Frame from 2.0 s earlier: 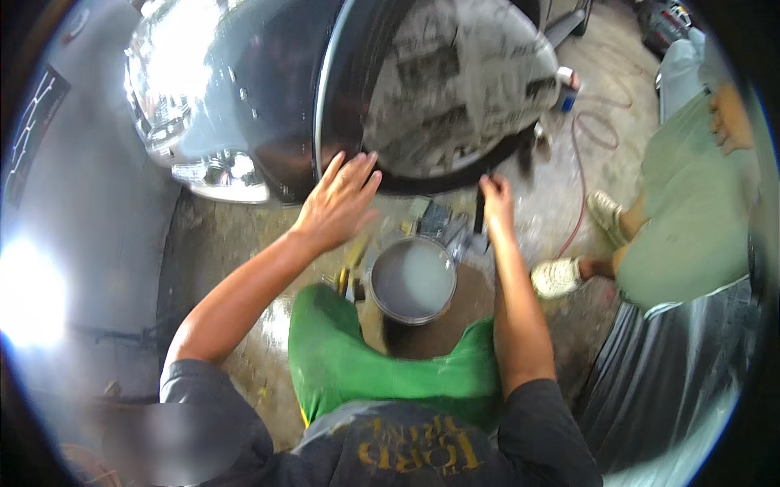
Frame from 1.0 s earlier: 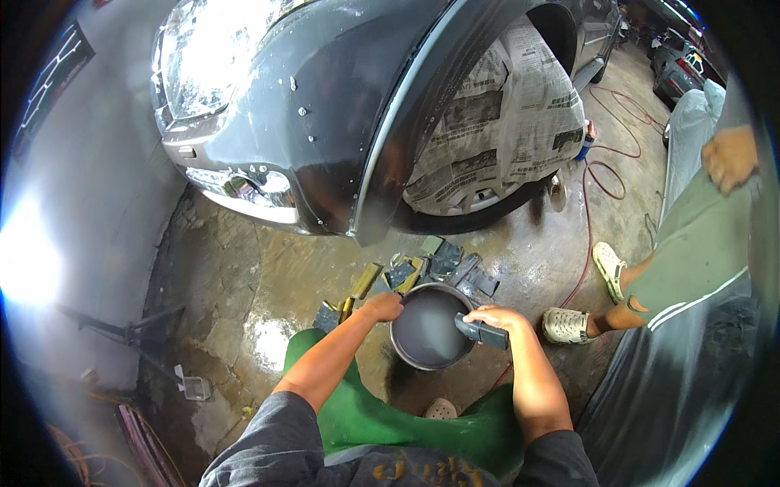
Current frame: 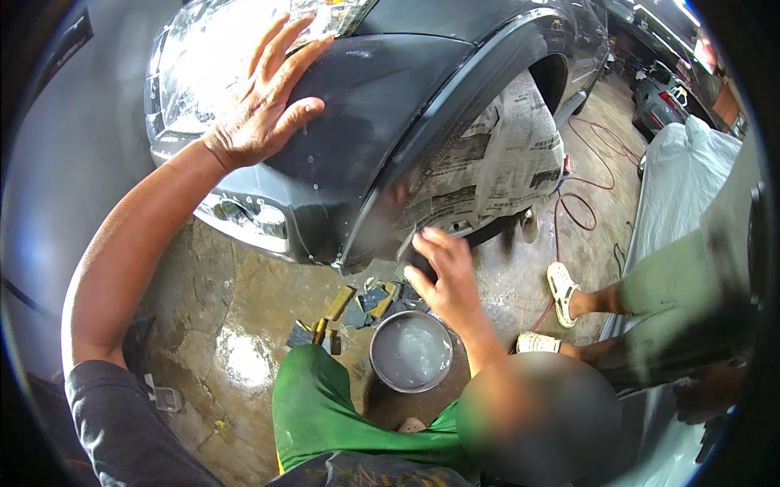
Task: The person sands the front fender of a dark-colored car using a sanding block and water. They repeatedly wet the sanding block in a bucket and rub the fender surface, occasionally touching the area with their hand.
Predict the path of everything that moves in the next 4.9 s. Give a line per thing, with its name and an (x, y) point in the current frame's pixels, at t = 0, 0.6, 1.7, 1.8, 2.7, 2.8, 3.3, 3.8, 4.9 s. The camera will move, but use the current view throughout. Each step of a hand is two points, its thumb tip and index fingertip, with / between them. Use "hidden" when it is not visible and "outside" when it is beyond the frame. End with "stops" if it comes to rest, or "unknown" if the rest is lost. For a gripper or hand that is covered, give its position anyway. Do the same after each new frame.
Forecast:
sanding block wrapped in dark sandpaper: (420, 257) (412, 203) (409, 171) (493, 79) (540, 41) (502, 71) (459, 106) (450, 118) (491, 263)
left hand: (324, 103)/(329, 42) (311, 115)/(307, 34) (315, 113)/(311, 37) (318, 109)/(316, 34) (313, 113)/(313, 40) (308, 114)/(307, 43) unknown
right hand: (411, 273)/(419, 241) (402, 214)/(399, 199) (414, 183)/(414, 166) (480, 91)/(503, 62) (524, 41)/(549, 31) (482, 75)/(512, 53) (442, 119)/(472, 87) (432, 130)/(465, 98) (478, 270)/(506, 256)

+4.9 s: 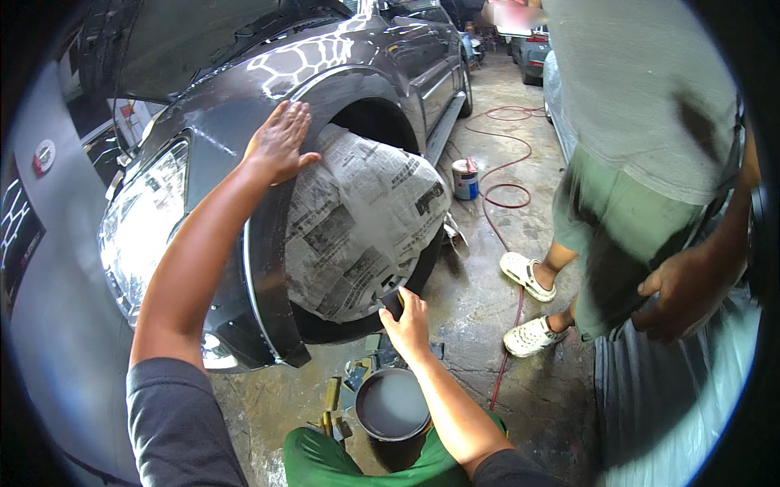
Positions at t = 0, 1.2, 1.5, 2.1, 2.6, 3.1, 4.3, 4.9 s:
sanding block wrapped in dark sandpaper: (391, 301) (395, 303) (396, 305) (407, 308) (390, 346) (363, 383) (374, 385) (388, 359)
left hand: (319, 154)/(307, 113) (298, 272)/(274, 221) (299, 285)/(273, 238) (307, 334)/(281, 295) (356, 364)/(340, 342) (352, 378)/(356, 374) (343, 374)/(354, 375) (377, 368)/(370, 371)
right hand: (384, 312)/(402, 288) (386, 312)/(406, 289) (388, 311)/(407, 290) (398, 316)/(416, 297) (381, 345)/(394, 329) (363, 370)/(368, 359) (381, 389)/(373, 380) (381, 366)/(391, 358)

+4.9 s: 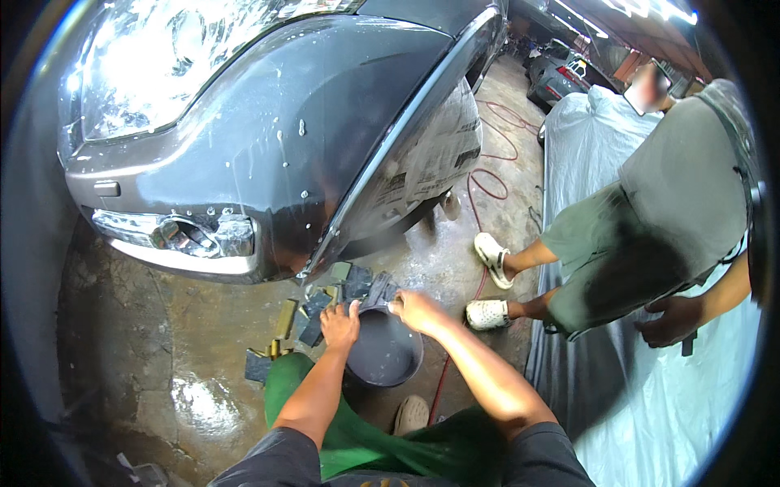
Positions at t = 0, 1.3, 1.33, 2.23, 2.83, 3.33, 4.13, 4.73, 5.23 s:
sanding block wrapped in dark sandpaper: (397, 300) (399, 172) (416, 144) (434, 119) (421, 124) (475, 58) (496, 38) (476, 40) (500, 29)
right hand: (390, 305)/(397, 298) (365, 165)/(375, 170) (370, 161)/(380, 168) (398, 118)/(402, 130) (396, 114)/(402, 125) (442, 57)/(444, 67) (473, 28)/(474, 39) (462, 28)/(463, 38) (480, 16)/(480, 25)

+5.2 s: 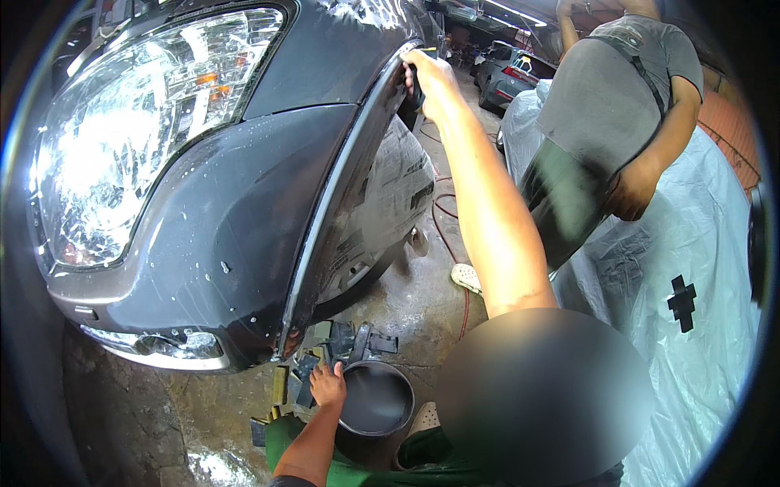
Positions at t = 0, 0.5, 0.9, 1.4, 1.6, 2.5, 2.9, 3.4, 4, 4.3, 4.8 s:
sanding block wrapped in dark sandpaper: (420, 63) (417, 66) (413, 74) (340, 339) (349, 296) (404, 81) (333, 174) (349, 153) (306, 263) (344, 187) (304, 281)
left hand: (337, 364)/(322, 364) (338, 365)/(323, 365) (337, 365)/(322, 364) (333, 366)/(317, 365) (337, 364)/(322, 364) (330, 366)/(309, 362) (328, 375)/(300, 374) (327, 389)/(298, 391) unknown
right hand: (397, 54)/(399, 64) (395, 60)/(396, 70) (386, 72)/(388, 83) (340, 345)/(340, 338) (372, 406)/(373, 405) (400, 80)/(393, 58) (324, 165)/(322, 135) (338, 143)/(340, 118) (307, 232)/(297, 230) (326, 179)/(320, 162) (303, 269)/(287, 266)

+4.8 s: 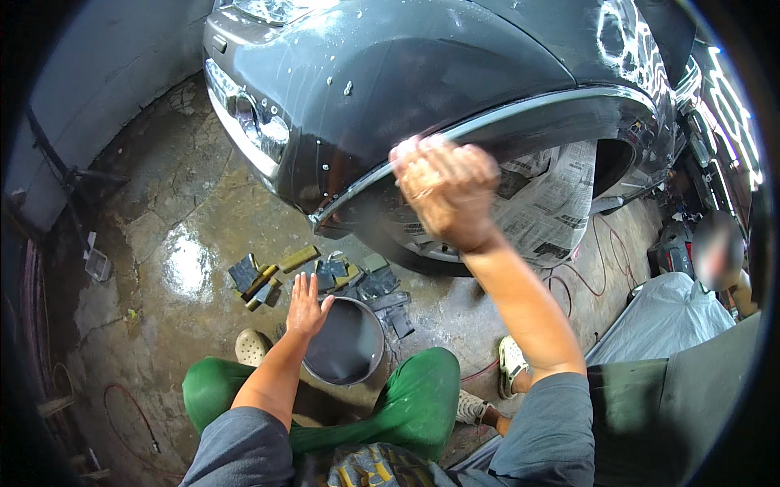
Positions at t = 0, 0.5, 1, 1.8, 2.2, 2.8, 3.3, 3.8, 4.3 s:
sanding block wrapped in dark sandpaper: (408, 183) (496, 145) (592, 111) (626, 115) (629, 109) (633, 116) (617, 111) (630, 115) (617, 106)
right hand: (418, 175)/(409, 153) (509, 122)/(519, 97) (582, 102)/(597, 83) (619, 119)/(631, 103) (623, 117)/(633, 97) (627, 118)/(631, 98) (620, 115)/(620, 97) (624, 112)/(624, 95) (613, 101)/(610, 88)

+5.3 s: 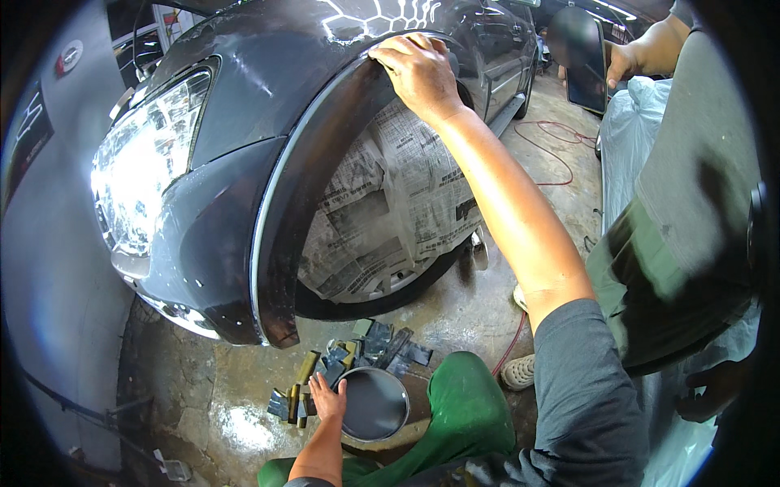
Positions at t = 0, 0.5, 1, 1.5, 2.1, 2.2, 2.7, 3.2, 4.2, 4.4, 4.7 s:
sanding block wrapped in dark sandpaper: (390, 61) (360, 92) (326, 135) (325, 139) (320, 167) (331, 220) (362, 336) (341, 359) (325, 73) (300, 100) (326, 74)
right hand: (369, 73)/(360, 65) (352, 92)/(339, 86) (323, 121)/(311, 118) (312, 139)/(303, 136) (311, 164)/(303, 161) (305, 250)/(294, 242) (360, 333)/(363, 329) (345, 351)/(352, 346) (363, 376)/(356, 371) stops

